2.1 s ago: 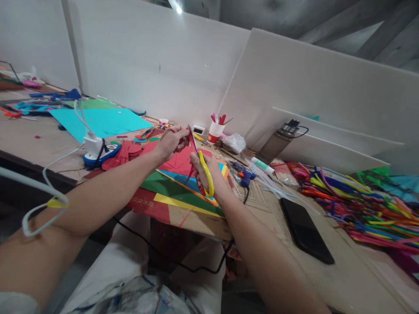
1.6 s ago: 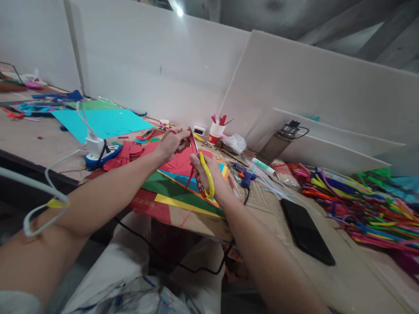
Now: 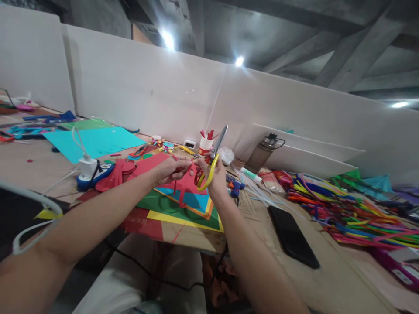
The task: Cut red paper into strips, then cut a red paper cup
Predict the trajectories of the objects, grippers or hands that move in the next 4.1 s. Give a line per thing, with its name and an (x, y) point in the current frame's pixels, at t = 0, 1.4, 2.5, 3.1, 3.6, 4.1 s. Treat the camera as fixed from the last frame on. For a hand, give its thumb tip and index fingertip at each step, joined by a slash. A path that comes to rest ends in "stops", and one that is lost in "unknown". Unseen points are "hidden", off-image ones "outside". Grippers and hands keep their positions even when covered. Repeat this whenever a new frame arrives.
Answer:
yellow and red handled scissors: (213, 162) (221, 159) (227, 158) (234, 159) (210, 164) (214, 165)
red paper strip: (189, 174) (196, 180) (193, 185) (184, 175) (177, 168) hidden
red paper strip: (183, 194) (198, 182) (205, 170) (214, 163) (221, 193) hidden
left hand: (193, 162)/(190, 167) (200, 172)/(194, 181) (202, 178)/(198, 184) (193, 173)/(188, 179) (188, 180)/(183, 184) unknown
right hand: (199, 159)/(205, 156) (206, 159)/(215, 153) (212, 156)/(223, 152) (219, 153)/(230, 152) (198, 172)/(202, 161) (201, 167)/(207, 160)

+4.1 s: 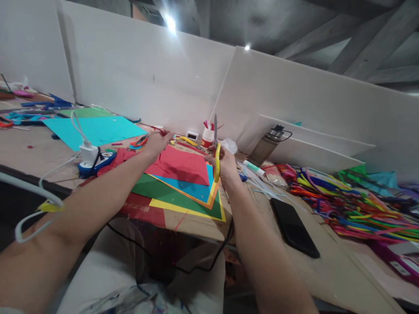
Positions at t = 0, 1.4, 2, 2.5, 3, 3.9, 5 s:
yellow and red handled scissors: (217, 155) (204, 157) (207, 156) (214, 153) (207, 156) (205, 159) (205, 159)
red paper strip: hidden (186, 144) (183, 140) (185, 144) (188, 147) (188, 148) (191, 151)
right hand: (204, 157)/(209, 150) (196, 159)/(201, 151) (197, 157)/(202, 152) (204, 158)/(211, 148) (195, 156)/(202, 150) (192, 159)/(198, 153) (191, 159)/(196, 153)

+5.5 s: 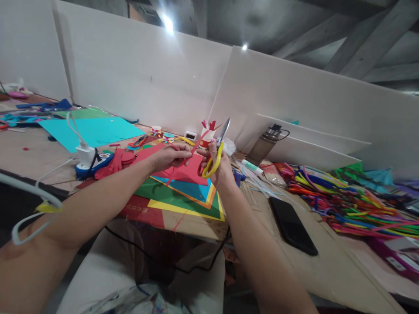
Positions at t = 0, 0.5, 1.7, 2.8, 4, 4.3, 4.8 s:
yellow and red handled scissors: (217, 154) (223, 151) (224, 157) (202, 155) (197, 167) stops
red paper strip: (192, 153) (188, 150) (196, 163) (185, 143) (182, 144) (180, 137) (181, 140)
left hand: (193, 154)/(189, 157) (195, 168)/(191, 168) (198, 153)/(199, 160) (177, 132)/(174, 135) (180, 135)/(177, 140) stops
right hand: (210, 141)/(210, 147) (209, 148)/(218, 146) (213, 147)/(222, 149) (193, 151)/(197, 150) (189, 156)/(186, 165) stops

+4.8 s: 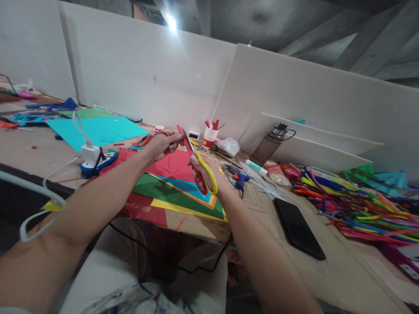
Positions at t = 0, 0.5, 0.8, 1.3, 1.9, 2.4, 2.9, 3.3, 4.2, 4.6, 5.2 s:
yellow and red handled scissors: (200, 167) (200, 168) (200, 167) (200, 167) (199, 168) (199, 167) (199, 167) (199, 168) (199, 168) (206, 162) (209, 159)
red paper strip: (184, 140) (183, 139) (184, 139) (183, 140) (183, 139) (184, 140) (184, 138) (183, 138) (183, 138) (186, 142) (189, 147)
right hand: (190, 156)/(189, 165) (190, 156)/(189, 166) (190, 155)/(190, 166) (189, 156)/(189, 166) (189, 156)/(188, 165) (191, 157)/(189, 166) (190, 156)/(188, 164) (190, 156)/(187, 163) (189, 156)/(188, 165) (202, 149)/(198, 157) (194, 159)/(201, 153)

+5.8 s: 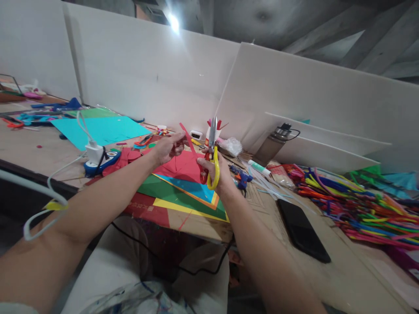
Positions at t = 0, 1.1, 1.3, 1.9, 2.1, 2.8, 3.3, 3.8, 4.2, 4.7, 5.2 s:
yellow and red handled scissors: (213, 159) (211, 160) (210, 161) (215, 158) (219, 156) stops
red paper strip: (190, 143) (189, 146) (189, 146) (190, 148) (194, 156) (199, 167) (200, 163) (200, 163) (201, 161) (200, 164) (198, 166)
red paper strip: hidden hidden hidden hidden hidden (204, 165) (205, 162) (203, 159) (196, 162) (194, 165) (196, 167)
left hand: (187, 132)/(186, 140) (190, 141)/(185, 146) (190, 140)/(184, 145) (192, 144)/(188, 147) (196, 154)/(192, 154) (204, 167)/(200, 168) (203, 161)/(202, 166) (204, 164)/(201, 168) (204, 157)/(206, 164) (205, 158)/(208, 162) (206, 153)/(209, 164)

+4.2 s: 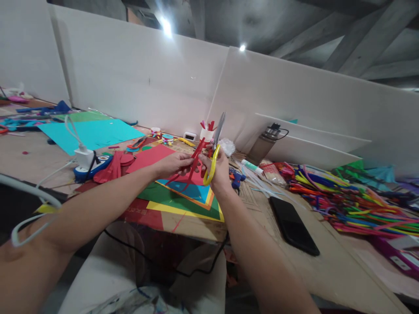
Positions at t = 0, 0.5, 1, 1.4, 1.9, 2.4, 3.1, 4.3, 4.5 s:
yellow and red handled scissors: (213, 155) (214, 156) (214, 155) (214, 156) (200, 173) (201, 181) stops
red paper strip: (194, 163) (194, 165) (191, 167) (191, 169) (184, 154) (185, 153) (190, 157) (191, 161) (197, 160)
red paper strip: (190, 164) (188, 167) (189, 169) (189, 170) (186, 152) (187, 151) (193, 153) (194, 160) (199, 159)
left hand: (197, 159)/(199, 166) (198, 160)/(202, 164) (199, 154)/(202, 165) (201, 161)/(201, 166) (190, 149)/(194, 150) (189, 148)/(195, 152) (195, 152)/(202, 156) (196, 151)/(198, 162) (198, 151)/(197, 166)
right hand: (199, 154)/(208, 148) (200, 153)/(209, 148) (202, 153)/(210, 147) (202, 152)/(209, 148) (199, 172)/(199, 167) (199, 164)/(198, 161) (187, 161)/(190, 168) (189, 160)/(194, 165) (194, 160)/(196, 163)

